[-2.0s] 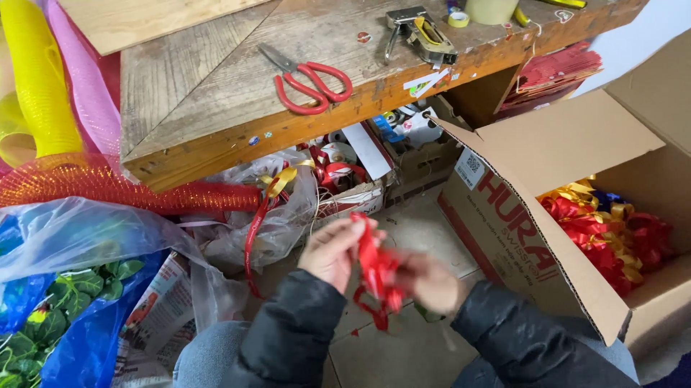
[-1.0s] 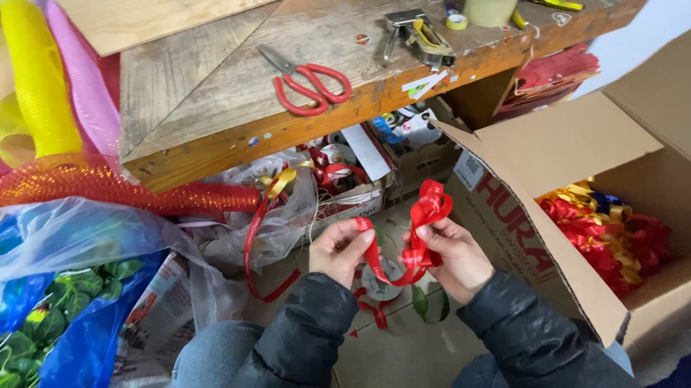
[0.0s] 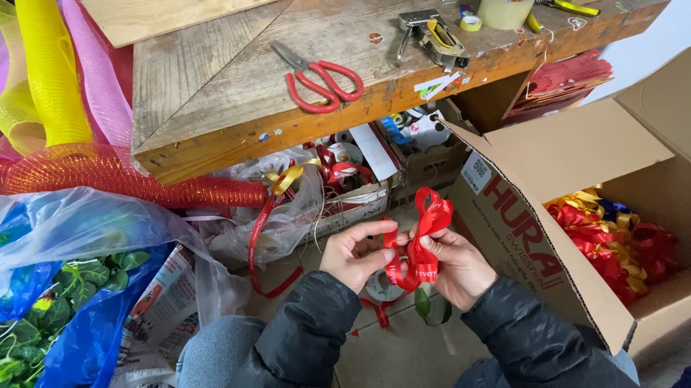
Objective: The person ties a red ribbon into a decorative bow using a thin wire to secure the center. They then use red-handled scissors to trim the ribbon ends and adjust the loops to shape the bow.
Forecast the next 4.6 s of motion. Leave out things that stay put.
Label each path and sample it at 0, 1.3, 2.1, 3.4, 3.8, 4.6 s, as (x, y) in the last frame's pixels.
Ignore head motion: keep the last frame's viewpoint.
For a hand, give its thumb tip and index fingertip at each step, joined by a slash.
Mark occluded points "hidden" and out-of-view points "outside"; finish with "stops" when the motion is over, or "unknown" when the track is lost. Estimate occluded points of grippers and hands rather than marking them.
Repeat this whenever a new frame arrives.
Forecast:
red ribbon bow: (423, 239) (414, 247) (437, 248) (424, 245) (408, 246) (545, 176)
left hand: (398, 250)/(395, 219) (391, 259)/(395, 221) (391, 246)/(383, 232) (402, 256)/(400, 231) (398, 259)/(400, 231) (363, 273)/(378, 272)
right hand: (419, 233)/(408, 233) (408, 247)/(403, 239) (429, 253)/(423, 250) (414, 246)/(411, 245) (399, 245)/(393, 240) (543, 172)/(545, 163)

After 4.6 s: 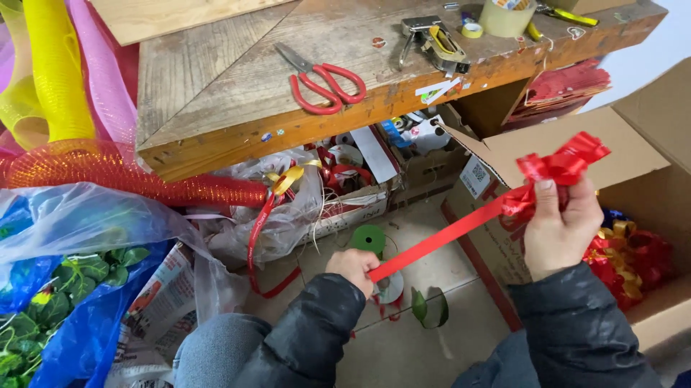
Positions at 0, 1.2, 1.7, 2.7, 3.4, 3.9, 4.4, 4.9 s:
red ribbon bow: (543, 181) (382, 353) (372, 365) (383, 354) (378, 268) (408, 244) (415, 246) (417, 246)
left hand: (362, 274)/(377, 273) (420, 280)/(428, 282) (409, 277)/(380, 288) (422, 305)/(417, 297) (340, 239)/(350, 219) (364, 235)/(355, 224) (380, 247)/(370, 226) (389, 256)/(384, 227)
right hand: (542, 177)/(543, 168) (387, 357)/(378, 363) (356, 382)/(346, 381) (370, 363)/(351, 346) (391, 278)/(388, 275) (406, 242)/(403, 238) (408, 246)/(400, 239) (413, 246)/(404, 238)

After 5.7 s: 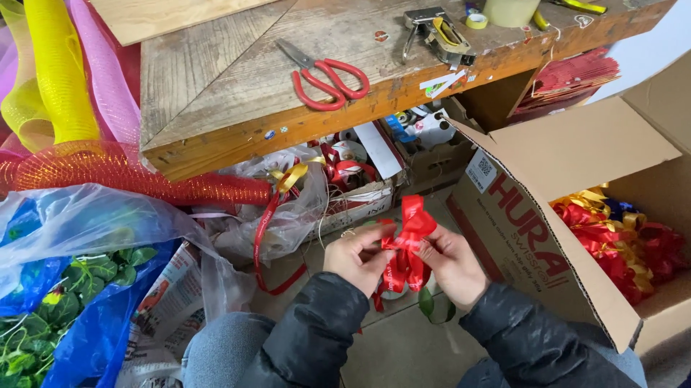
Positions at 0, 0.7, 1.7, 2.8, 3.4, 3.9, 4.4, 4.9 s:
red ribbon bow: (409, 244) (407, 246) (404, 252) (419, 236) (424, 226) (432, 223) (425, 226) (432, 227)
left hand: (391, 253)/(391, 226) (397, 252)/(397, 231) (392, 250)/(390, 246) (386, 230)/(378, 244) (380, 240)/(379, 230) (388, 232)/(385, 221) (407, 245)/(404, 246) (413, 251)/(397, 228)
right hand: (410, 239)/(405, 240) (402, 244)/(397, 243) (395, 251)/(398, 235) (421, 244)/(418, 230) (420, 231)/(432, 217) (429, 226)/(440, 211) (421, 229)/(433, 217) (430, 222)/(431, 215)

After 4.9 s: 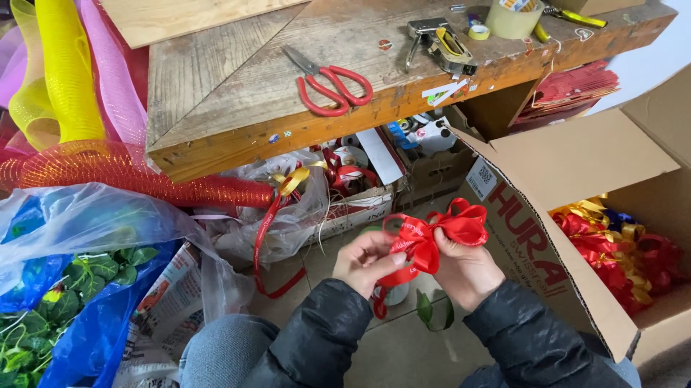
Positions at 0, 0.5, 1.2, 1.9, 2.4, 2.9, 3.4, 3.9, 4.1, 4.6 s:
red ribbon bow: (434, 234) (426, 242) (414, 251) (411, 258) (393, 251) (311, 210) (316, 211) (297, 199) (296, 201) (273, 196)
left hand: (415, 257)/(400, 234) (384, 232)/(388, 232) (399, 249)/(394, 238) (409, 261)/(399, 253) (403, 256)/(394, 248) (313, 211)/(308, 208) (311, 215)/(308, 211) (296, 207)/(290, 204) (293, 208)/(291, 204) (272, 203)/(272, 199)
right hand: (432, 229)/(434, 222) (422, 243)/(433, 230) (411, 256)/(416, 238) (410, 256)/(410, 253) (401, 239)/(399, 234) (419, 228)/(420, 227) (389, 256)/(392, 249) (330, 218)/(333, 232) (323, 232)/(320, 243) (322, 97)/(335, 88)

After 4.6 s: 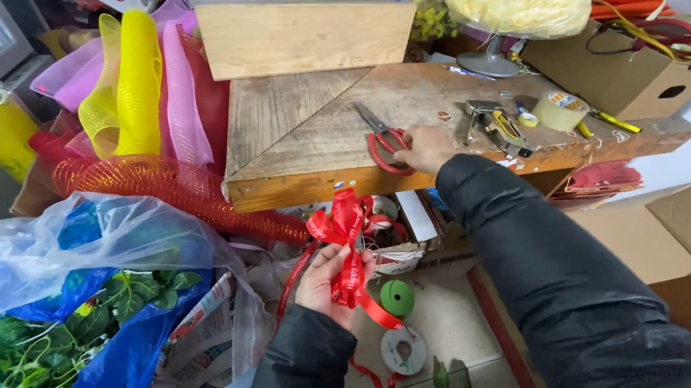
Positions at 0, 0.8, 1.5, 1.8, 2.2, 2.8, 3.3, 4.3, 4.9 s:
red ribbon bow: (347, 244) (352, 246) (345, 245) (341, 244) (358, 252) (437, 328) (437, 313) (455, 301) (439, 311)
red-handled scissors: (387, 140) (456, 332) (443, 179) (400, 131) (409, 136) stops
gold wire twist tie: hidden hidden hidden hidden (427, 285) (460, 323) (491, 357) (426, 343) (464, 309)
left hand: (345, 251)/(345, 246) (347, 252)/(347, 248) (341, 251)/(340, 246) (339, 253)/(338, 248) (356, 258)/(354, 255) (435, 324)/(428, 318) (436, 313)/(421, 298) (421, 317)/(420, 306) (423, 305)/(429, 298)
right hand: (393, 155)/(405, 149) (449, 361)/(473, 314) (438, 189)/(457, 181) (416, 161)/(409, 144) (446, 299)/(440, 282) (444, 328)/(442, 336) (459, 323)/(450, 321) (446, 339)/(430, 325) (477, 314)/(461, 300)

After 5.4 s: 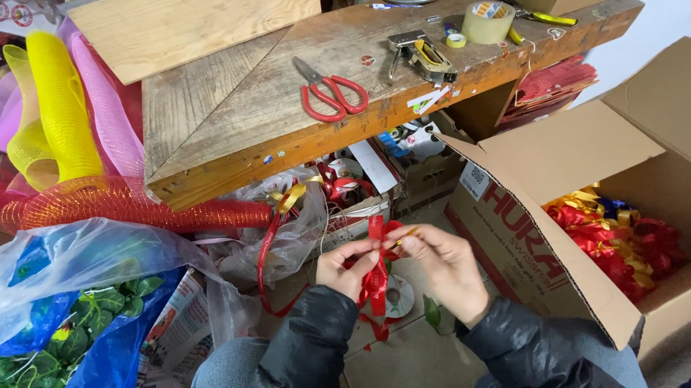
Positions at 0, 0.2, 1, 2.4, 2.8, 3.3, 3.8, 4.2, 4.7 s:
red ribbon bow: (377, 257) (375, 252) (376, 249) (389, 248) (387, 248) (395, 257) (387, 254) (398, 252) (390, 253)
gold wire twist tie: (402, 239) (415, 236) (407, 250) (395, 247) (386, 250) (413, 273) (392, 256) (403, 254) (393, 250)
left hand: (378, 253)/(379, 244) (372, 249)/(370, 234) (368, 247)/(367, 233) (381, 254)/(382, 247) (383, 253)/(380, 246) (397, 260)/(396, 253) (388, 255)/(384, 248) (395, 264)/(397, 262) (388, 258)/(389, 253)
right hand: (402, 243)/(388, 237) (423, 230)/(405, 226) (390, 263)/(386, 249) (414, 240)/(412, 242) (389, 268)/(391, 246) (408, 250)/(401, 251) (398, 261)/(393, 244) (408, 257)/(410, 265) (405, 256)/(399, 246)

